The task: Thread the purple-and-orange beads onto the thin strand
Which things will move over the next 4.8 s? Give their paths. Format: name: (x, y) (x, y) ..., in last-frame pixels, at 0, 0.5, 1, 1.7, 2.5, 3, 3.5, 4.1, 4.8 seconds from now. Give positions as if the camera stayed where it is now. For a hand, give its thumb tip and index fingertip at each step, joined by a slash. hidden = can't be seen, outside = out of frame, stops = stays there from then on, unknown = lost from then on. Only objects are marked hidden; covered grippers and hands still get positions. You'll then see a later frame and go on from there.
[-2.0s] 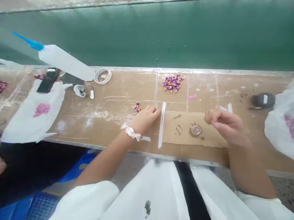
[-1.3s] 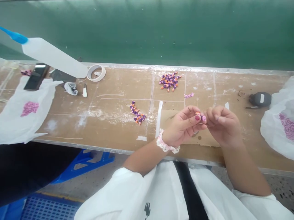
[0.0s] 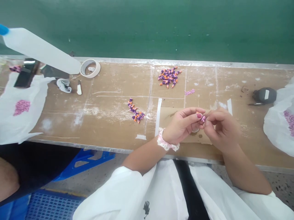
small purple-and-orange bead with pink end: (203, 119) (202, 119) (200, 121) (203, 122) (199, 124) (199, 125) (191, 111) (174, 99) (170, 101)
left hand: (205, 115)/(205, 113) (202, 116)/(204, 114) (202, 119)/(202, 117) (204, 119)/(205, 117) (203, 121)/(198, 123) (203, 121)/(197, 123) (194, 108)/(189, 110) (174, 98)/(172, 102) (170, 99)/(167, 104)
right hand: (205, 121)/(208, 126) (204, 122)/(205, 127) (203, 123)/(204, 129) (205, 126)/(207, 130) (204, 124)/(205, 130) (203, 124)/(204, 129) (211, 117)/(213, 117) (210, 110)/(211, 107) (197, 139)/(196, 135)

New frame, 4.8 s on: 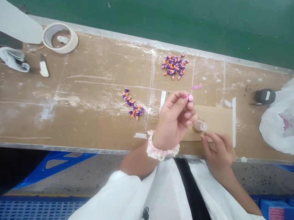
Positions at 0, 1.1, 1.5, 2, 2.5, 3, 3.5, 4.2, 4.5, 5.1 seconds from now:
small purple-and-orange bead with pink end: (190, 97) (188, 96) (188, 96) (188, 95) (184, 124) (180, 153) (173, 134) (173, 127) (184, 119) (179, 97)
left hand: (189, 94)/(186, 100) (186, 94)/(184, 98) (187, 94)/(185, 98) (186, 95)/(184, 96) (257, 175)/(236, 154) (179, 158)/(182, 149) (178, 138)/(175, 133) (177, 129)/(173, 127) (190, 120)/(183, 118) (185, 96)/(179, 96)
right hand: (204, 138)/(205, 134) (198, 139)/(202, 130) (197, 142)/(198, 134) (195, 146)/(193, 144) (220, 138)/(235, 150) (176, 82)/(183, 86) (196, 92)/(194, 92) (206, 92)/(218, 76) (206, 89)/(206, 83) (198, 86)/(197, 90)

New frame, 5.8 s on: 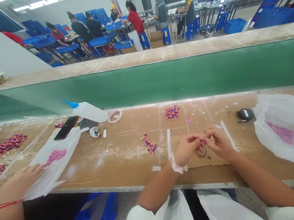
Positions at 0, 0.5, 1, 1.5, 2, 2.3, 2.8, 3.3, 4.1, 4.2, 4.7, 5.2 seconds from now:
small purple-and-orange bead with pink end: (203, 141) (201, 146) (202, 146) hidden hidden hidden hidden (196, 138) (200, 142) (200, 142) (200, 143) (190, 134)
left hand: (204, 138)/(203, 142) (202, 145)/(201, 147) (202, 147)/(202, 148) (202, 147)/(204, 147) (192, 135)/(195, 135) (191, 135)/(195, 135) (192, 135)/(195, 133) (198, 139)/(197, 134) (200, 141)/(201, 139) (200, 141)/(201, 139) (200, 142)/(201, 141) (191, 132)/(190, 131)
right hand: (203, 137)/(207, 141) (204, 144)/(202, 146) (204, 144)/(204, 147) (207, 143)/(208, 147) (204, 146)/(207, 150) (204, 147)/(209, 151) (203, 147)/(207, 151) (207, 139)/(208, 141) (204, 142)/(205, 146) (204, 142)/(205, 146) (204, 143)/(203, 146) (207, 137)/(208, 135)

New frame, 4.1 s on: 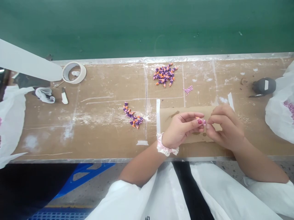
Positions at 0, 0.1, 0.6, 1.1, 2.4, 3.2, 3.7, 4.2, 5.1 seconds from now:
small purple-and-orange bead with pink end: (202, 122) (202, 122) (201, 123) (189, 109) (160, 106) (182, 109) (180, 107) (184, 108) (196, 119)
left hand: (203, 122)/(204, 117) (203, 121)/(203, 117) (203, 123)/(203, 120) (191, 107)/(189, 105) (156, 103)/(156, 112) (188, 110)/(183, 108) (186, 108)/(181, 107) (187, 109)/(186, 109) (200, 118)/(199, 119)
right hand: (206, 122)/(209, 128) (206, 122)/(208, 128) (206, 123)/(206, 129) (214, 117)/(217, 114) unknown

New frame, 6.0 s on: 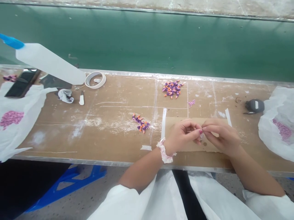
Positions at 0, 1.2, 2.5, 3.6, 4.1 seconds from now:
small purple-and-orange bead with pink end: (201, 131) hidden (201, 130) (200, 133) (179, 106)
left hand: (206, 131)/(201, 134) (204, 136)/(206, 139) (203, 128)/(198, 125) (205, 130)/(193, 128) (182, 106)/(180, 107)
right hand: (205, 133)/(203, 134) (209, 135)/(211, 139) (206, 133)/(208, 138) (204, 135)/(203, 139) (216, 119)/(216, 121)

